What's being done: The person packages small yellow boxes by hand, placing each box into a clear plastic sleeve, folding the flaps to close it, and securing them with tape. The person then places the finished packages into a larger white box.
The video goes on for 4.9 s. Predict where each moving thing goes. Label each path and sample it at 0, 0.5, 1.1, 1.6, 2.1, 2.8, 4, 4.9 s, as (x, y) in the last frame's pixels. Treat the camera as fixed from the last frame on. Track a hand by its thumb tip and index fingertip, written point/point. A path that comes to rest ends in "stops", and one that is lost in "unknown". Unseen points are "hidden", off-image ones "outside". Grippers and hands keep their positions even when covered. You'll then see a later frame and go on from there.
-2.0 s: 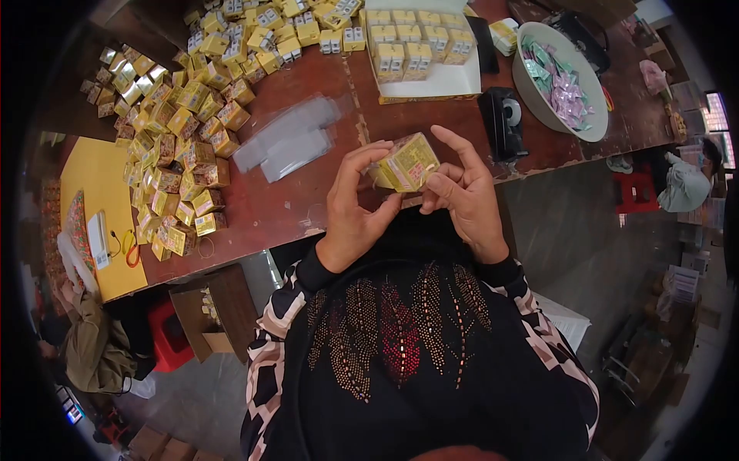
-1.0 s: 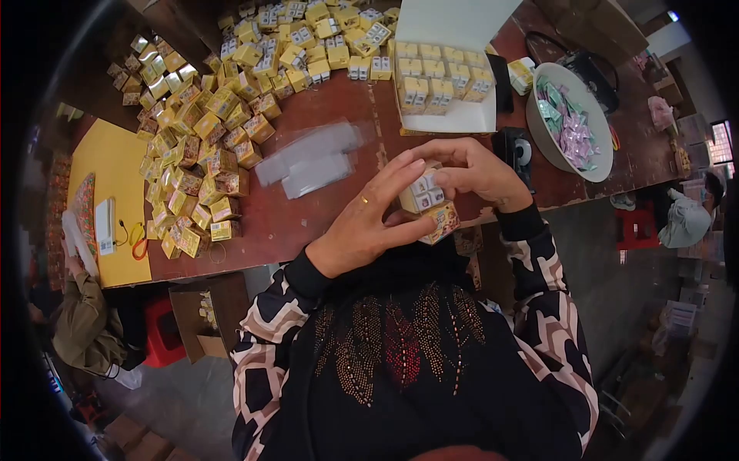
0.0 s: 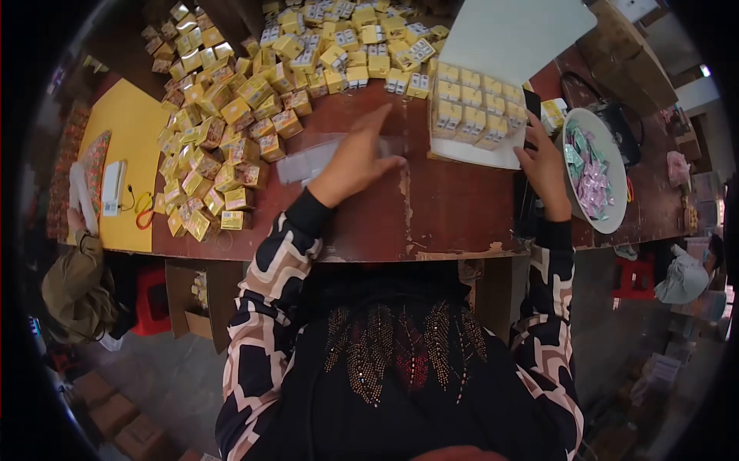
clear plastic sleeve: hidden (349, 150) (362, 217) (362, 227) (207, 274) (216, 281) (289, 254) (292, 243)
small yellow printed box: (236, 220) (236, 220) (236, 220) (236, 220) (236, 220) (305, 209) (301, 236) (302, 235)
left hand: (398, 162)/(387, 103) (327, 156)/(321, 140) (352, 233)/(342, 193) (339, 227)/(349, 209) (198, 295)/(198, 262) (213, 294)/(203, 269) (302, 268)/(280, 230) (295, 261)/(281, 230)
right hand: (520, 148)/(527, 115) (433, 176)/(429, 150) (384, 240)/(362, 204) (384, 198)/(374, 187) (267, 221)/(266, 204) (317, 222)/(303, 208) (313, 244)/(296, 229) (305, 237)/(304, 217)

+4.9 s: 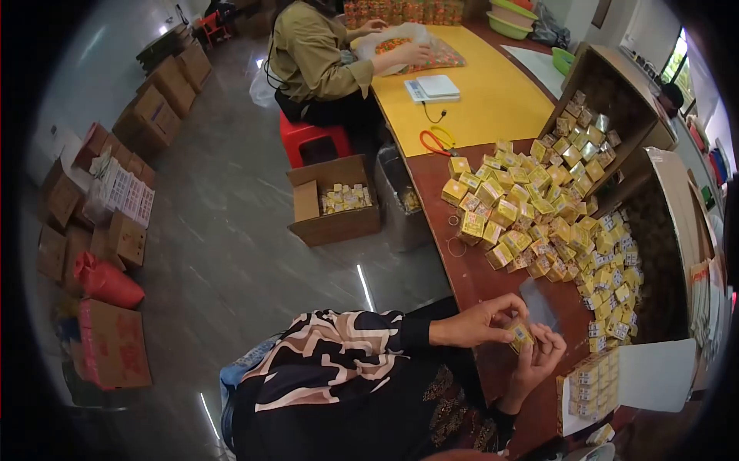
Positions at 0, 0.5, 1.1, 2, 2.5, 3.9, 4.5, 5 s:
clear plastic sleeve: (520, 334) (528, 345) (530, 352) (496, 320) (508, 351) (519, 381) (486, 392) (486, 397)
small yellow printed box: (518, 335) (525, 346) (525, 356) (485, 316) (492, 348) (505, 384) (478, 396) (478, 400)
small yellow block with white face: (596, 328) (596, 328) (596, 328) (585, 348) (525, 403) (530, 378) (492, 389) (491, 395)
left hand: (511, 343)/(527, 324) (521, 356)/(540, 326) (520, 357)/(535, 343) (482, 321)/(502, 304) (491, 351)/(511, 335) (497, 386)/(524, 369) (477, 394)/(502, 378) (486, 392)/(494, 387)
right hand: (528, 343)/(540, 336) (534, 349)/(540, 342) (539, 359)/(542, 353) (584, 348)/(595, 342) (527, 402)/(531, 391) (531, 402)/(554, 371) (484, 399)/(502, 387) (484, 404)/(497, 404)

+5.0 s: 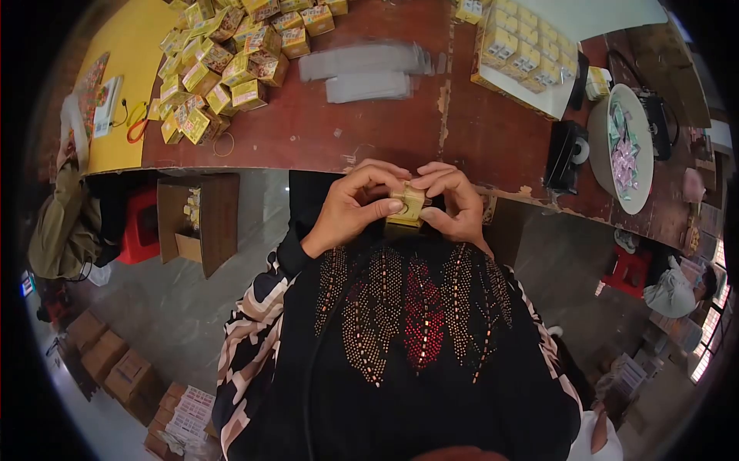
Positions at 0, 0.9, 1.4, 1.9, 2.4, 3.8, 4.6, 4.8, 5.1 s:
clear plastic sleeve: (406, 205) (409, 208) (421, 177) (433, 177) (449, 171) (470, 157) (468, 186) stops
small yellow printed box: (404, 217) (408, 216) (426, 195) (438, 197) (454, 192) (469, 177) (479, 183) stops
small yellow block with white face: (408, 198) (427, 177) (437, 166) (450, 167) (463, 161) (481, 141) (467, 203) stops
left hand: (398, 204)/(399, 187) (401, 206)/(407, 195) (412, 184)/(419, 167) (426, 185)/(432, 168) (439, 170)/(443, 151) (461, 168)/(471, 148) (455, 202)/(467, 166) stops
right hand: (417, 211)/(430, 195) (419, 205)/(424, 197) (590, 186)/(586, 183) (589, 187)/(584, 188) (566, 198)/(563, 198) (473, 163)/(494, 137) (582, 181)/(581, 183) (575, 182)/(570, 185) (580, 185)/(575, 188)

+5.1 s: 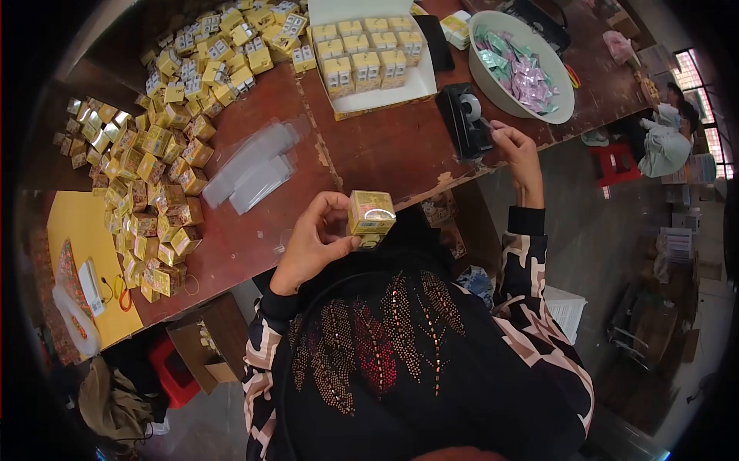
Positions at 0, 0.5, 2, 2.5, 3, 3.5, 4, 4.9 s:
clear plastic sleeve: (371, 218) (367, 209) (364, 194) (411, 143) (420, 63) (409, 66) stops
small yellow printed box: (372, 211) (367, 198) (370, 195) (415, 163) hidden hidden hidden hidden
small yellow block with white face: (369, 239) (368, 231) (342, 201) (406, 130) (420, 60) (411, 59) stops
clear plastic sleeve: hidden hidden hidden hidden hidden hidden (248, 154) (258, 252)
left hand: (359, 241)/(353, 206) (358, 230)/(351, 196) (354, 220)/(337, 187) (356, 185)/(384, 161) (352, 126)/(321, 87) (262, 162)/(235, 123) (230, 174)/(223, 165) (259, 266)/(252, 253)
right hand: (490, 136)/(489, 142) (489, 151)/(486, 155) (423, 137)/(385, 128) (427, 138)/(411, 103) (436, 71)/(429, 49) (445, 65)/(444, 28) (300, 151)/(286, 125) (222, 162)/(222, 153)

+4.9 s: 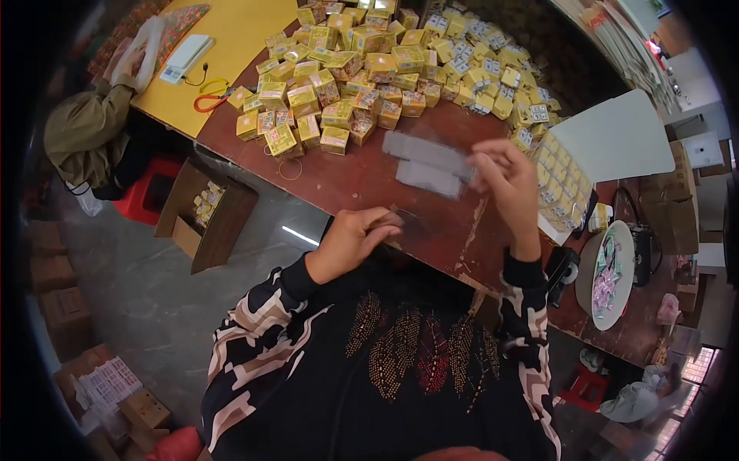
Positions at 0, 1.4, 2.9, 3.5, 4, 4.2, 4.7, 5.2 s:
clear plastic sleeve: (406, 225) (417, 218) (443, 227) (475, 232) (486, 243) (483, 248) stops
small yellow printed box: hidden (499, 225) (492, 224) (477, 235) (484, 248) (482, 254) stops
left hand: (398, 234)/(397, 219) (410, 236)/(409, 200) (447, 254)/(451, 215) (465, 248)/(472, 204) (477, 256)/(483, 217) (478, 260)/(485, 214) (475, 262)/(488, 220) (472, 250)/(482, 230)
right hand: (479, 159)/(474, 149) (501, 239)/(512, 220) (496, 244)/(510, 223) (483, 247)/(498, 213) (495, 252)/(506, 239) (488, 256)/(496, 244) (491, 244)/(491, 240) (488, 243)/(490, 234)

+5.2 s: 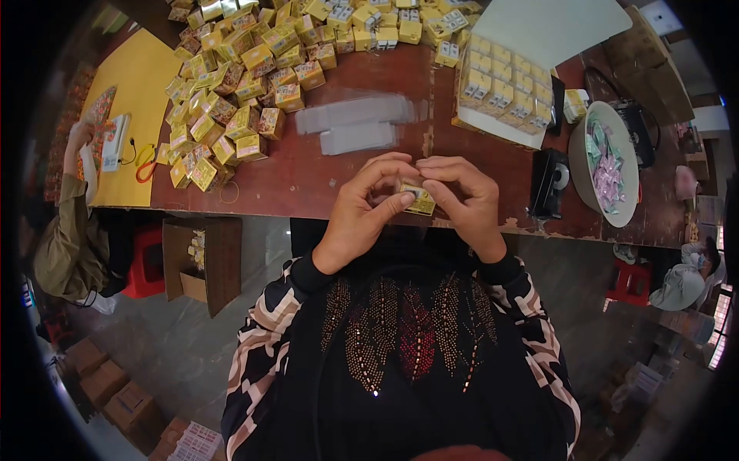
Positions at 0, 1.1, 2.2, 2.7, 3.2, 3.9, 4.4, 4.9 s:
clear plastic sleeve: (417, 191) (415, 190) (333, 202) (338, 195) (363, 182) (435, 185) (435, 184) (429, 181)
small yellow printed box: (418, 198) (415, 195) (316, 218) (329, 211) (358, 195) (425, 199) (426, 198) (418, 199)
small yellow block with white face: (447, 54) (447, 54) (428, 87) (424, 107) (459, 144) (454, 193) (455, 202) (483, 163)
left hand: (410, 199)/(412, 171) (409, 196)/(411, 166) (308, 241)/(317, 197) (324, 232)/(325, 185) (352, 215)/(349, 175) (413, 207)/(432, 179) (422, 209)/(436, 181) (411, 225)/(422, 180)
right hand: (427, 183)/(426, 172) (430, 185)/(428, 178) (441, 75)/(439, 64) (428, 112)/(422, 93) (473, 161)/(464, 130) (459, 202)/(459, 173) (454, 218)/(450, 185) (477, 180)/(491, 157)

